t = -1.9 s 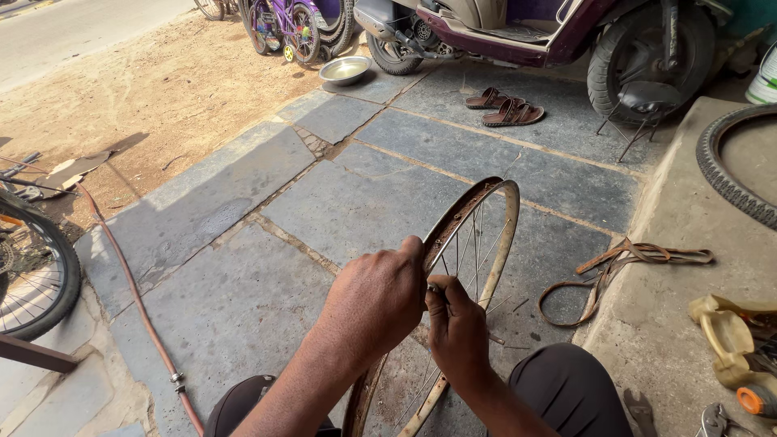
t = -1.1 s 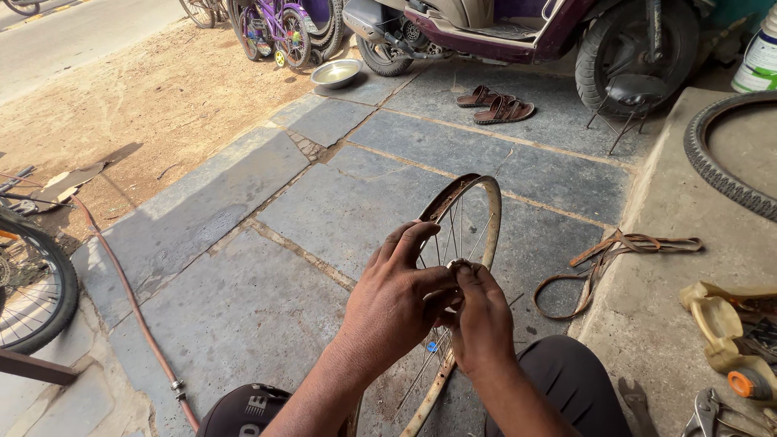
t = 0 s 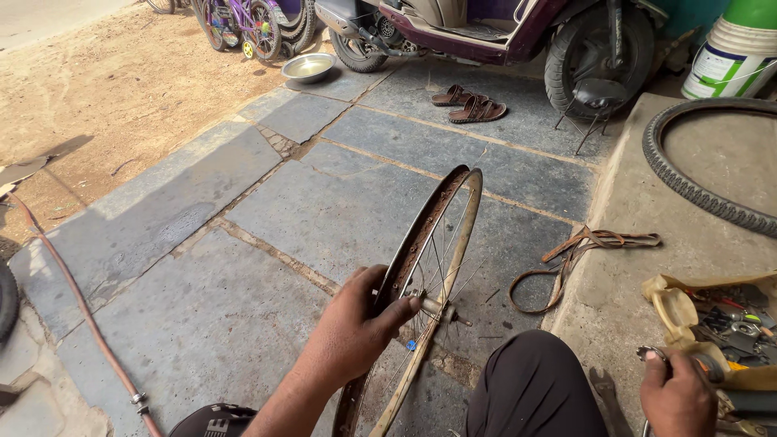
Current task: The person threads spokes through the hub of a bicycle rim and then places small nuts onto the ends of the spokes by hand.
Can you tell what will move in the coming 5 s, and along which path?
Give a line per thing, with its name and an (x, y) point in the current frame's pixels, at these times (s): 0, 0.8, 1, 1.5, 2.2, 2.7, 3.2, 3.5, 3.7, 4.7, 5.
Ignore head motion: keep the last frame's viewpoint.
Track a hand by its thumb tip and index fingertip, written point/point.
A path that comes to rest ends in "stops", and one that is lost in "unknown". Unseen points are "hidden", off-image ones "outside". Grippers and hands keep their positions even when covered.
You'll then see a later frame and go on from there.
rusty spoked bicycle wheel rim: (413, 308) (394, 312) (388, 312) (389, 306) (388, 303) (384, 303) (383, 305) stops
round metal spoke wrench: (652, 354) (434, 296) (418, 292) (401, 288) (384, 280) (371, 275) (374, 272) (370, 276) (372, 274) (377, 276) (388, 278)
left hand: (416, 298)/(389, 274) (375, 262)/(376, 254) (368, 252)/(367, 243) (366, 255)/(363, 245) (366, 253)/(363, 245) (359, 249)/(356, 240) (361, 252)/(360, 243) (360, 252)/(360, 244) (362, 252)/(361, 241) (366, 254)/(366, 246) (370, 264)/(375, 232)
right hand: (651, 352)/(662, 359) (429, 316)/(435, 298) (407, 311)/(413, 293) (387, 305)/(400, 290) (373, 295)/(384, 275) (358, 281)/(371, 273) (375, 281)/(378, 265) (373, 284)/(375, 267) (365, 283)/(376, 274) (370, 282)/(381, 263) (393, 259)/(391, 265)

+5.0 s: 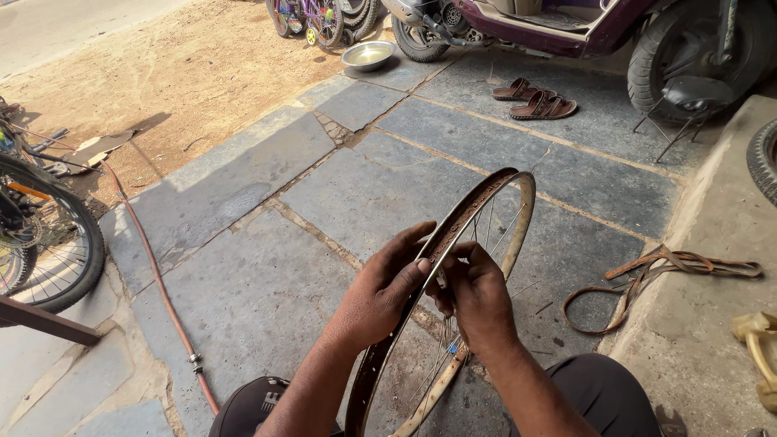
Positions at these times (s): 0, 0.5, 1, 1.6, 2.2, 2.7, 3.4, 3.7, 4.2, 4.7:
left hand: (427, 262)/(432, 228) (429, 259)/(434, 242) (429, 261)/(428, 239) (434, 254)/(434, 228) (431, 263)/(438, 242) (429, 259)/(435, 238) (435, 262)/(437, 243) (433, 261)/(439, 238) (437, 261)/(435, 239) (432, 264)/(432, 244)
right hand: (448, 258)/(444, 263) (453, 261)/(435, 261) (450, 266)/(434, 261) (449, 252)/(447, 257) (457, 259)/(451, 261) (454, 254)/(450, 256) (447, 278)/(447, 256) (451, 251)/(447, 255) (456, 262)/(443, 267) (454, 267)/(442, 258)

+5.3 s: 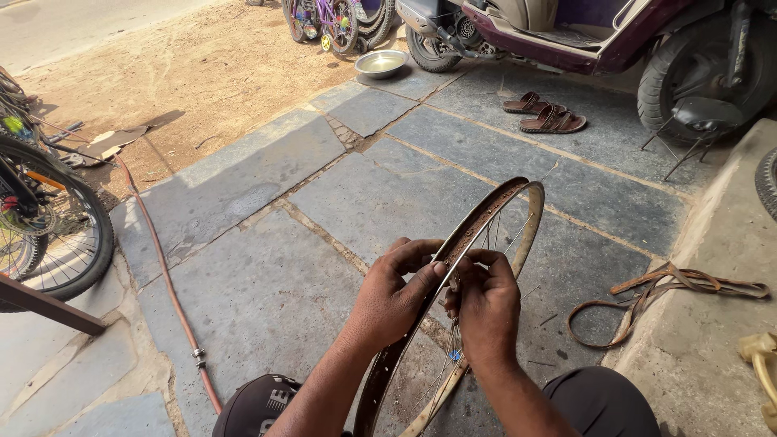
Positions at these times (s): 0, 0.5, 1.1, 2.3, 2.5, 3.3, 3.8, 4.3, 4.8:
rusty spoked bicycle wheel rim: (448, 320) (444, 317) (459, 329) (471, 329) (483, 322) (482, 317) (458, 313) (470, 305) (469, 312)
round metal spoke wrench: (453, 280) (459, 276) (471, 307) (463, 319) (460, 320) (490, 308) outside (615, 356) (441, 371)
left hand: (443, 264)/(444, 245) (440, 266)/(449, 255) (461, 289)/(441, 287) (456, 289)/(430, 300) (447, 278)/(408, 306) (485, 300)/(468, 230) (461, 279)/(440, 239) (465, 278)/(444, 266) (442, 267)/(448, 270)
right hand: (463, 260)/(460, 260) (463, 277)/(450, 278) (464, 309)/(457, 309) (459, 321)/(451, 312) (458, 320)/(452, 313) (495, 310)/(479, 306) outside (622, 357)/(616, 345) (447, 371)/(442, 372)

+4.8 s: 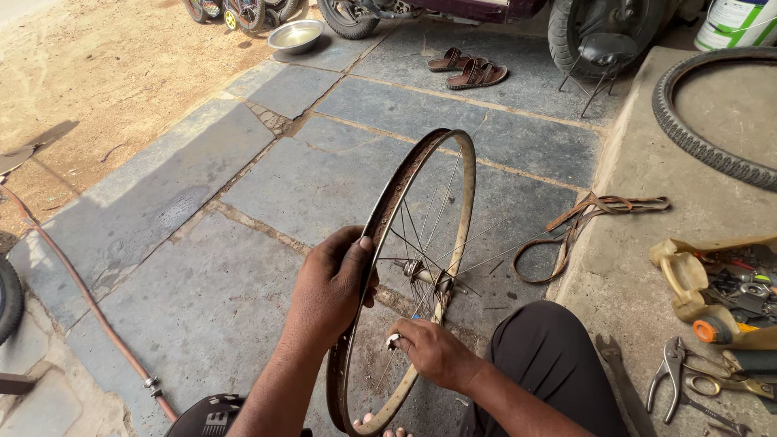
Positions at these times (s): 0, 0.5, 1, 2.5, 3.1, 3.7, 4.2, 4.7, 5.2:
rusty spoked bicycle wheel rim: (401, 282) (390, 290) (386, 283) (377, 276) (377, 282) (376, 284) stops
round metal spoke wrench: (395, 341) (437, 297) (408, 257) (367, 235) (371, 233) (380, 232) (378, 236) (387, 243) (391, 242)
left hand: (366, 243)/(375, 244) (372, 223)/(379, 219) (361, 215)/(357, 206) (354, 213)/(355, 203) (352, 212)/(357, 202) (357, 212)/(362, 201) (362, 214)/(367, 204) (369, 227)/(379, 202) (374, 224)/(382, 195)
right hand: (400, 340)/(396, 342) (443, 290)/(432, 286) (394, 275)/(405, 259) (361, 244)/(368, 229) (361, 242)/(379, 228) (385, 217)/(367, 229) (373, 250)/(380, 225) (397, 229)/(397, 230) (398, 227)/(396, 223)

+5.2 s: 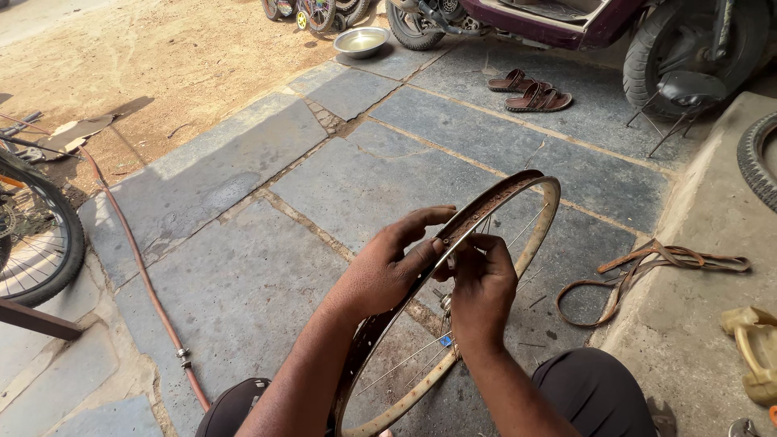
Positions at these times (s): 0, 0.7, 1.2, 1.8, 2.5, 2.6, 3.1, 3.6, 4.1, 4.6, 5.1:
left hand: (445, 240)/(455, 212) (442, 241)/(447, 221) (439, 241)/(444, 217) (439, 240)/(444, 222) (437, 241)/(450, 213) (437, 235)/(444, 211) (435, 232)/(437, 209) (433, 240)/(436, 223) (431, 239)/(430, 218) (434, 240)/(433, 220) (438, 245)/(445, 235)
right hand: (462, 246)/(458, 242) (446, 266)/(457, 246) (444, 265)/(452, 244) (441, 261)/(444, 240) (456, 240)/(452, 234) (462, 245)/(454, 240) (449, 250)/(442, 237) (447, 255)/(440, 241) (448, 250)/(443, 240) (439, 254)/(443, 238) (452, 255)/(449, 256)

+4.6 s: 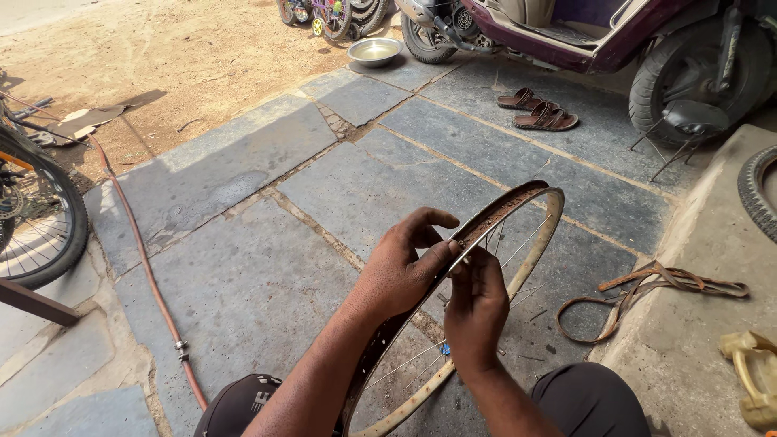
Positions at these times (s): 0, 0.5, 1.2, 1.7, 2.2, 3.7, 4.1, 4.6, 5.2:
round metal spoke wrench: (465, 261) (470, 264) (483, 288) (480, 289) hidden (628, 345) (496, 316) (475, 285) (449, 273)
left hand: (453, 247)/(451, 227) (458, 251)/(465, 242) (487, 258)/(453, 280) (472, 272)/(450, 266) (496, 299)/(496, 289) (474, 278)/(456, 251) (441, 261)/(445, 253) (447, 247)/(441, 249) (443, 245)/(435, 238)
right hand: (455, 261)/(459, 246) (465, 264)/(462, 264) (475, 290)/(469, 283) (473, 290)/(467, 284) (454, 290)/(465, 288) (633, 351)/(635, 351) (506, 311)/(494, 304) (461, 302)/(472, 286) (438, 287)/(450, 270)

